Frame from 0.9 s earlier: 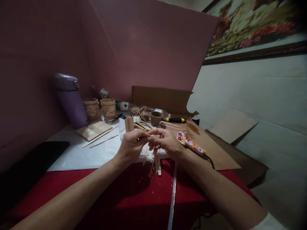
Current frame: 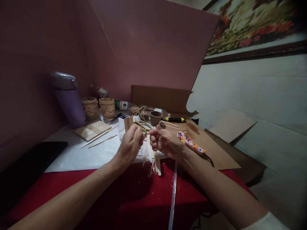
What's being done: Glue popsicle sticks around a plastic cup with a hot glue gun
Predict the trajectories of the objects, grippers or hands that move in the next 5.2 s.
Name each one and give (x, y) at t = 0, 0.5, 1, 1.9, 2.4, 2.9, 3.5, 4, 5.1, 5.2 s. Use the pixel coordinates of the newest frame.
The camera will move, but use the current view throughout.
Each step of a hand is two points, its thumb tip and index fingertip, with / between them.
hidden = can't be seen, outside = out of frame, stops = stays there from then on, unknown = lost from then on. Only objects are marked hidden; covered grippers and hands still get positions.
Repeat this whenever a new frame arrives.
left hand: (145, 125)/(140, 137) (153, 133)/(148, 142) (152, 137)/(146, 147) (158, 141)/(156, 142) (143, 124)/(138, 134) (145, 131)/(145, 132) (144, 135)/(145, 140) (151, 143)/(153, 145) (134, 126)/(119, 114) (132, 120)/(123, 116)
right hand: (156, 125)/(151, 134) (159, 122)/(149, 136) (163, 121)/(154, 136) (160, 139)/(142, 140) (171, 135)/(142, 136) (174, 115)/(150, 126) (170, 121)/(150, 124) (157, 125)/(160, 128) (154, 127)/(153, 134) (154, 127)/(154, 135)

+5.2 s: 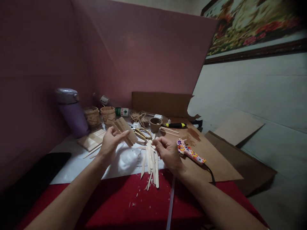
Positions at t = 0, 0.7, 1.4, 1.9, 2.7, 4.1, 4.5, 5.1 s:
clear plastic cup with popsicle sticks glued on: (124, 132) (131, 136) (134, 138) (136, 138) (135, 138) (131, 135) stops
left hand: (131, 132)/(123, 126) (135, 131)/(137, 134) (137, 132)/(138, 134) (138, 133)/(140, 136) (139, 133)/(140, 133) (134, 131)/(133, 130) (137, 134)/(134, 130) (134, 131)/(134, 130)
right hand: (152, 139)/(152, 146) (145, 163)/(145, 166) (147, 156)/(145, 160) (149, 155)/(143, 159) (149, 157)/(144, 160) (149, 155)/(147, 159) (148, 153)/(145, 155) (146, 161)/(145, 165)

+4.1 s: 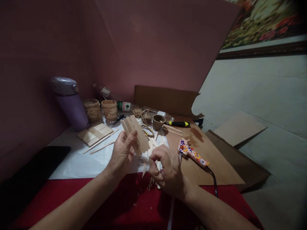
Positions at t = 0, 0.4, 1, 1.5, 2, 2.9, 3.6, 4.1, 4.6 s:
clear plastic cup with popsicle sticks glued on: (135, 135) (138, 137) (137, 136) (139, 137) (138, 137) (141, 141) (141, 140) (141, 138) (147, 144)
left hand: (138, 130)/(136, 129) (141, 134)/(137, 129) (138, 131)/(137, 128) (139, 130)/(140, 131) (137, 130)/(139, 131) (139, 135)/(142, 136) (142, 136)/(143, 135) (146, 140)/(140, 130) (153, 147)/(149, 137)
right hand: (153, 157)/(151, 162) (151, 155)/(149, 157) (149, 164)/(148, 168) (148, 162)/(145, 160) (144, 172)/(144, 166) (150, 160)/(144, 163) (152, 162)/(144, 161) (155, 158)/(150, 159) (155, 155)/(149, 144)

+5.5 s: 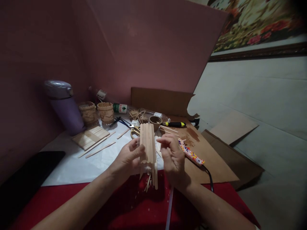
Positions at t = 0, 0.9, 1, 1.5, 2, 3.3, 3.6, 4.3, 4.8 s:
clear plastic cup with popsicle sticks glued on: (147, 144) (144, 142) (143, 142) (136, 139) (136, 139) (124, 132) (126, 134) (129, 136) (130, 136)
floral hot glue gun: (190, 153) (190, 153) (190, 153) (190, 153) (190, 153) (150, 138) (145, 137) (150, 145) (149, 145)
left hand: (147, 145)/(149, 140) (144, 141)/(148, 140) (142, 140)/(146, 138) (136, 134)/(141, 136) (135, 135)/(140, 135) (122, 128)/(127, 130) (124, 129)/(130, 130) (128, 134)/(137, 135) unknown
right hand: (165, 148)/(157, 145) (167, 148)/(160, 145) (166, 144)/(160, 140) (186, 127)/(185, 119) (189, 157)/(185, 144) (149, 149)/(157, 152) (143, 148)/(152, 155) (147, 154)/(146, 155) (146, 155)/(143, 154)

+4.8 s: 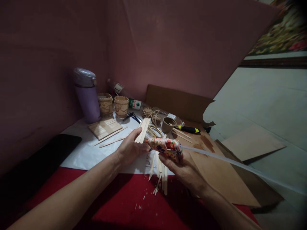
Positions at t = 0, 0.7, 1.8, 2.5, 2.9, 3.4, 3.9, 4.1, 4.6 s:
clear plastic cup with popsicle sticks glued on: (144, 133) (144, 134) (145, 134) (146, 135) (147, 135) (148, 136) stops
floral hot glue gun: (166, 147) (167, 146) (168, 146) (170, 145) (170, 144) (172, 143) (174, 141) stops
right hand: (161, 156)/(156, 154) (161, 156)/(156, 151) (162, 155)/(156, 148) (163, 153)/(158, 148) (163, 153)/(158, 146) (165, 150)/(160, 148) (166, 148)/(162, 151) (167, 147)/(163, 152) (168, 146)/(163, 144)

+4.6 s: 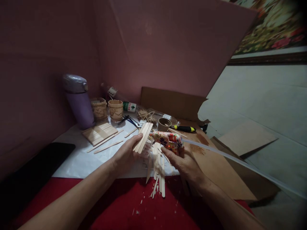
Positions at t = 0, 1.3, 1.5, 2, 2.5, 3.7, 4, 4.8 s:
clear plastic cup with popsicle sticks glued on: (145, 140) (145, 140) (145, 141) (146, 147) (129, 129) (138, 133) (145, 139) (150, 144)
floral hot glue gun: (168, 141) (170, 139) (172, 140) (186, 130) (202, 149) (206, 157) stops
wooden popsicle stick: hidden hidden hidden hidden hidden hidden (162, 138) (157, 143)
left hand: (144, 136)/(153, 138) (144, 136)/(153, 137) (145, 136)/(153, 140) (147, 139)/(156, 148) (126, 125)/(137, 130) (135, 129)/(143, 133) (143, 133)/(152, 135) (149, 139)/(159, 143)
right hand: (163, 148)/(158, 146) (164, 147)/(160, 143) (164, 147)/(160, 145) (174, 136)/(174, 144) (199, 150)/(198, 149) (166, 145)/(164, 148) (162, 135)/(166, 116) (159, 132)/(163, 127)

